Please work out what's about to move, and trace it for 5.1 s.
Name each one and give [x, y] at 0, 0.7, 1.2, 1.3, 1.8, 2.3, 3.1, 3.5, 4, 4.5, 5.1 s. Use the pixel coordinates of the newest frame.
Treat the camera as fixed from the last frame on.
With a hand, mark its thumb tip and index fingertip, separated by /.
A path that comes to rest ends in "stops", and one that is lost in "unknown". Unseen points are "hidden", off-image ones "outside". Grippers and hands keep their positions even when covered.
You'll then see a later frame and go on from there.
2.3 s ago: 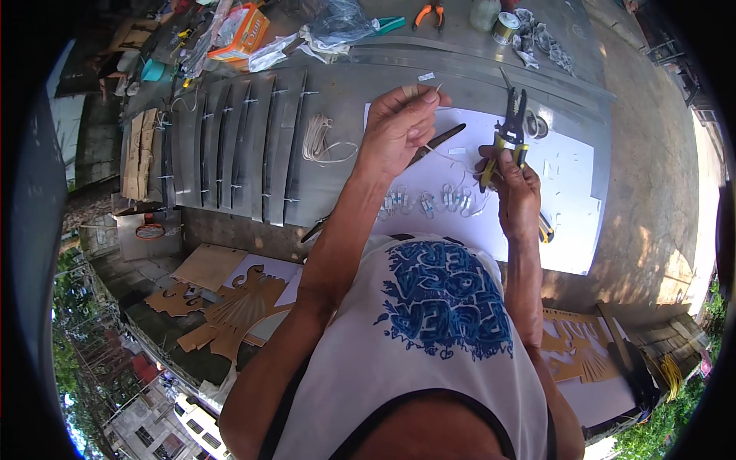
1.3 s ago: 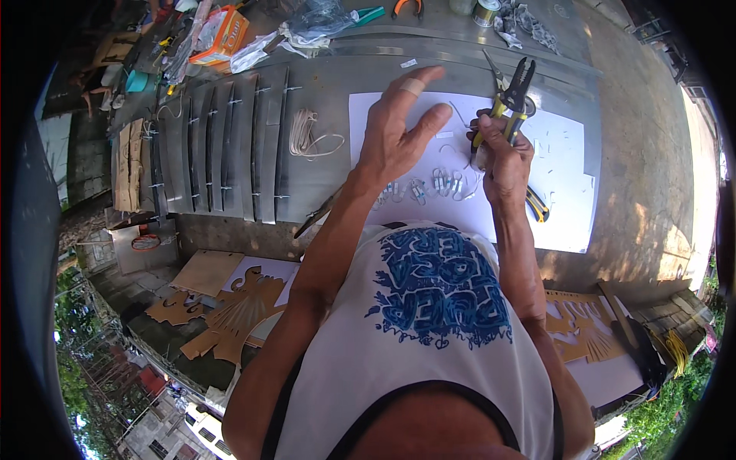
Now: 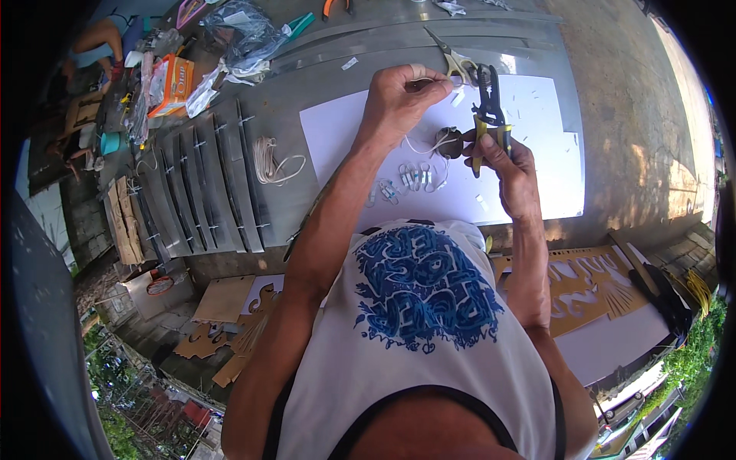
yellow and black wire stripper: [490, 117] [465, 120] [461, 119] [460, 119] [457, 118] [464, 119] [496, 101] [487, 104] [490, 111] [478, 94] [493, 118]
short white wire: [416, 147] [428, 119] [429, 111] [429, 109] [426, 104] [430, 104] [430, 107] [436, 118] [422, 135] [429, 148] [430, 113]
left hand: [450, 89]/[449, 83] [443, 81]/[439, 75] [443, 88]/[439, 80] [443, 89]/[439, 82] [440, 89]/[437, 85] [445, 88]/[441, 86] [450, 119]/[446, 87] [448, 120]/[438, 101] [438, 108]/[444, 110] [442, 139]/[443, 136] [440, 111]/[439, 104]
right hand: [485, 136]/[471, 143] [463, 139]/[448, 145] [454, 140]/[451, 148] [453, 140]/[452, 149] [450, 140]/[460, 156] [458, 140]/[467, 148] [481, 124]/[473, 121] [462, 131]/[464, 132] [468, 140]/[469, 140] [451, 126]/[457, 123] [477, 141]/[470, 147]

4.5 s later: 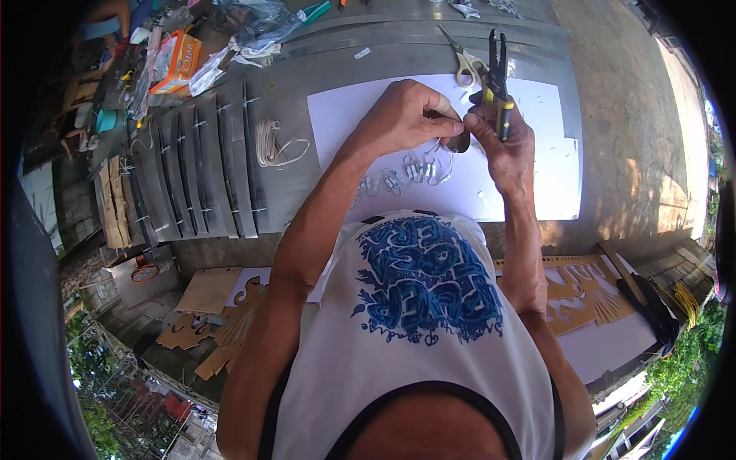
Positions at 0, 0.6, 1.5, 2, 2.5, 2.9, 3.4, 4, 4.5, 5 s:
yellow and black wire stripper: [497, 90] [509, 113] [472, 126] [470, 128] [469, 129] [478, 129] [542, 123] [528, 135] stops
short white wire: [443, 138] [446, 104] [436, 96] [432, 97] [429, 97] [424, 125] [415, 124] [396, 146] [399, 142] [372, 149]
left hand: [456, 130]/[456, 128] [457, 103]/[456, 96] [451, 89]/[450, 82] [449, 92]/[446, 85] [447, 92]/[444, 85] [457, 96]/[457, 94] [441, 88]/[449, 85] [406, 95]/[416, 98] [392, 106]/[402, 109] [306, 120]/[327, 116]
right hand: [467, 118]/[471, 116] [490, 135]/[481, 141] [463, 154]/[457, 153] [463, 153]/[467, 160] [461, 149]/[470, 158] [470, 150]/[478, 155] [533, 129]/[516, 142] [514, 122]/[515, 110] [402, 163]/[409, 134] [422, 151]/[407, 161]

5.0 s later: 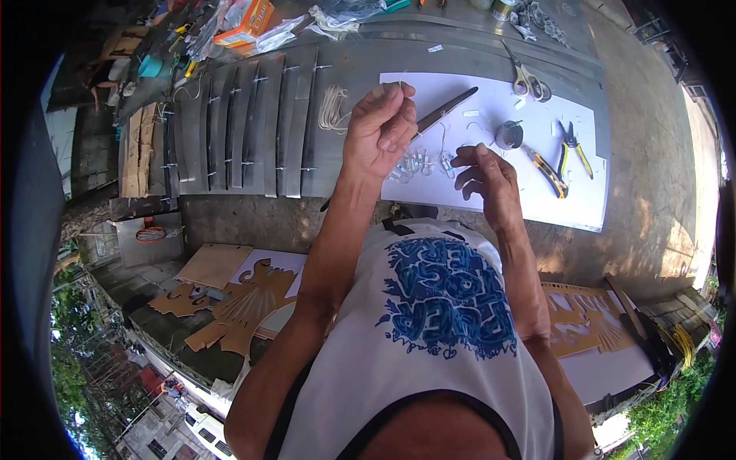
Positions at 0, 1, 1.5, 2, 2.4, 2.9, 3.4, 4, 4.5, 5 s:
short white wire: [443, 129] [455, 182] [470, 202] [426, 172] [422, 174] [441, 162] [448, 165] [457, 168] [503, 179] [496, 188]
string of white LED modules: [419, 164] [419, 164] [419, 164] [419, 164] [419, 164] [410, 149] [415, 153] [424, 151] [423, 159] [413, 161]
left hand: [387, 89]/[408, 90] [452, 177]/[454, 169] [448, 194]/[447, 194] [416, 175]/[417, 175] [415, 176]/[417, 176] [430, 169]/[432, 170] [432, 172]/[434, 172] [440, 175]/[441, 174] [497, 187]/[494, 174] [474, 142]/[468, 127]
right hand: [481, 143]/[461, 153] [449, 184]/[449, 182] [479, 196]/[474, 191] [461, 155]/[458, 148] [455, 159]/[453, 157] [466, 147]/[464, 147] [481, 132]/[478, 132] [498, 119]/[490, 118] [498, 112]/[491, 109] [494, 114]/[483, 115]

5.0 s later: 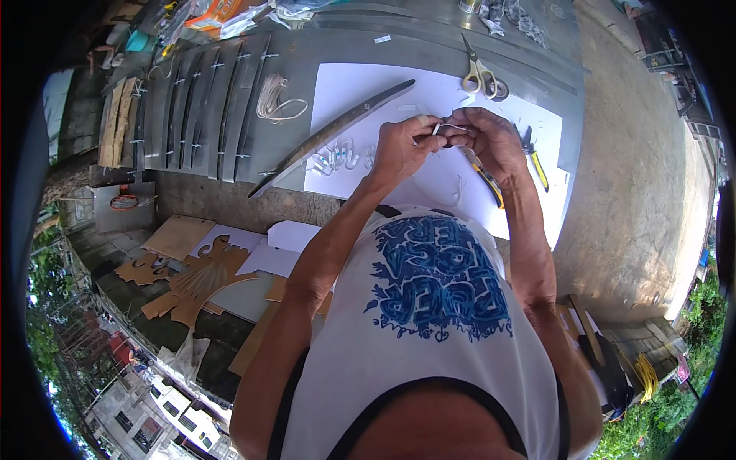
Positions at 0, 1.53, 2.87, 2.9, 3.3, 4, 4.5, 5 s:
string of white LED modules: [366, 158] [345, 160] [383, 160] [383, 159] [382, 158] [376, 169] [389, 165] [362, 172]
left hand: [445, 142]/[442, 124] [425, 140]/[428, 146] [410, 126]/[411, 123] [409, 124]/[410, 122] [390, 97]/[392, 97] [376, 115]/[382, 114] [390, 132]/[394, 128] [396, 135]/[402, 134]
right hand: [473, 114]/[460, 113] [450, 132]/[448, 139] [497, 160]/[491, 165] [499, 162]/[493, 167] [441, 292]/[433, 267] [377, 373]/[361, 364] [484, 193]/[474, 173] [487, 183]/[473, 172]

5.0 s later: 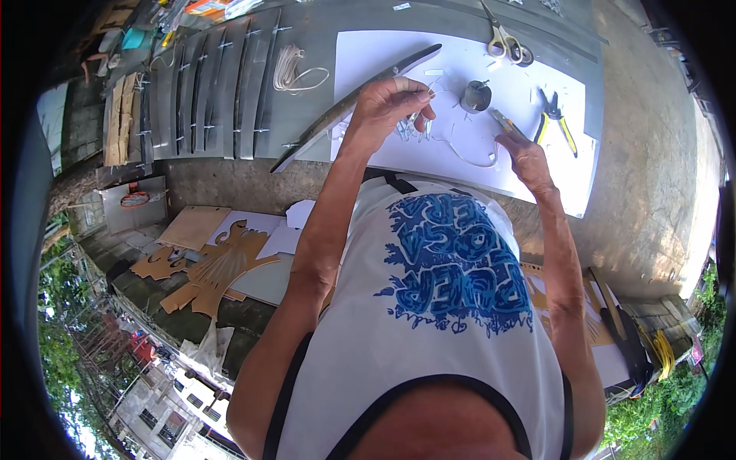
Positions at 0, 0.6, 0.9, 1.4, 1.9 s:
left hand: [426, 97]/[431, 96] [446, 90]/[450, 89] [443, 73]/[445, 73] [443, 42]/[439, 39] [479, 145]/[477, 140]
right hand: [514, 150]/[499, 138] [519, 147]/[513, 142] [511, 142]/[508, 131] [515, 169]/[513, 161] [502, 252]/[502, 247]

